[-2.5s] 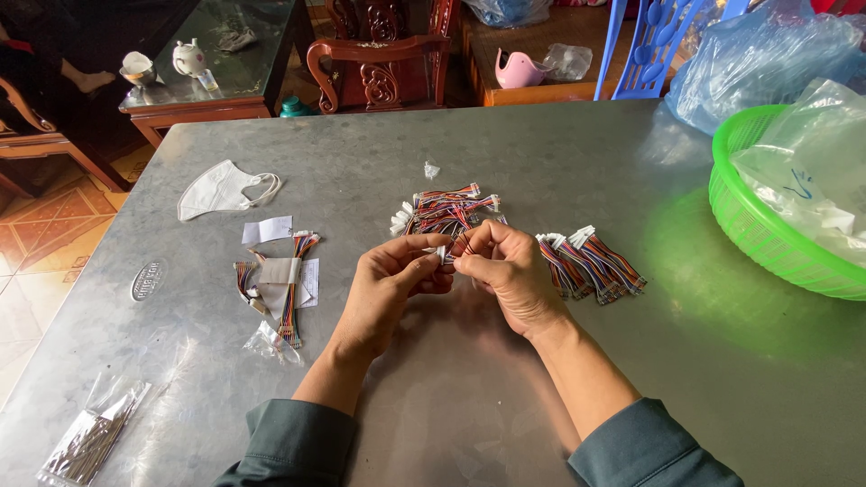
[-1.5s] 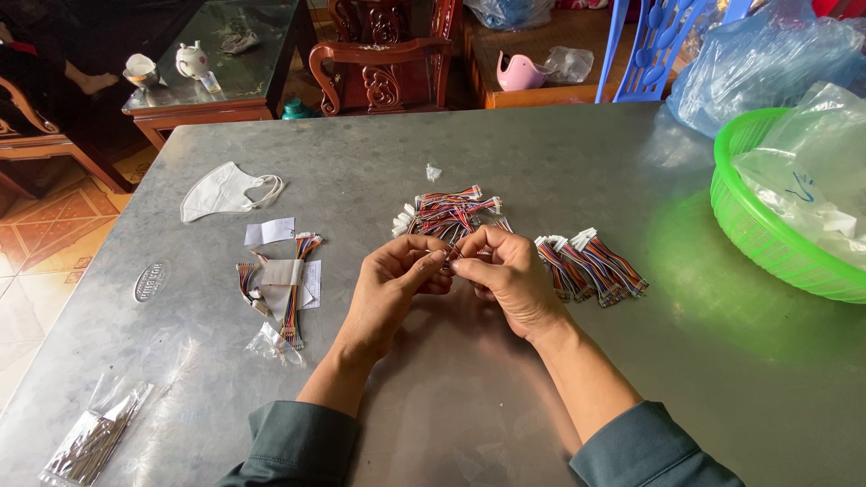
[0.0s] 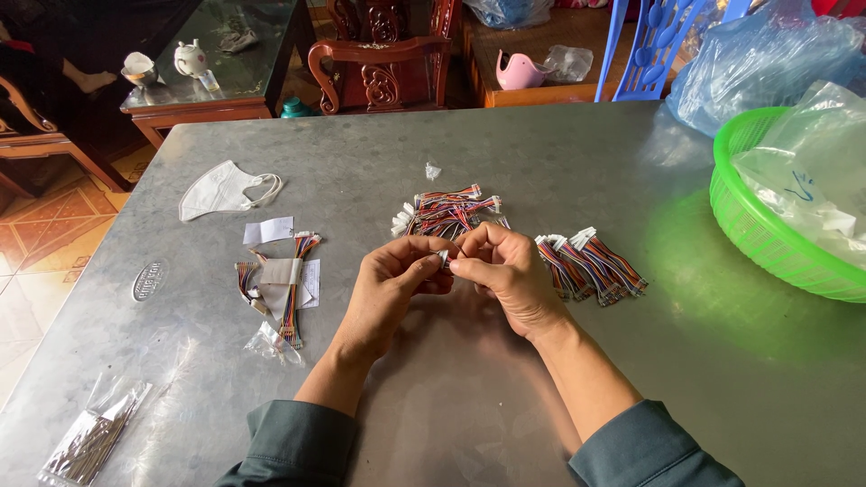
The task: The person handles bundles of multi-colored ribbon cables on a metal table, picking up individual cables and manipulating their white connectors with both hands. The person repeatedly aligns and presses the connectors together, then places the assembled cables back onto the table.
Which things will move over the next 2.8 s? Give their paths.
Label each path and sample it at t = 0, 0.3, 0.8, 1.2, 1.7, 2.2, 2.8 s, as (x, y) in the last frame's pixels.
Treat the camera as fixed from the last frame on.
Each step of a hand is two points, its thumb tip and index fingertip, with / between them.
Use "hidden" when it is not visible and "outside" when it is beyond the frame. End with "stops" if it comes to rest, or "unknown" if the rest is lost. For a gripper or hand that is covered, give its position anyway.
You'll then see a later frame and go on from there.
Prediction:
right hand: (452, 264)/(463, 262) (452, 263)/(462, 264) (452, 262)/(465, 263) (456, 265)/(471, 265) (455, 265)/(466, 265) (453, 263)/(468, 263) (459, 271)/(478, 272)

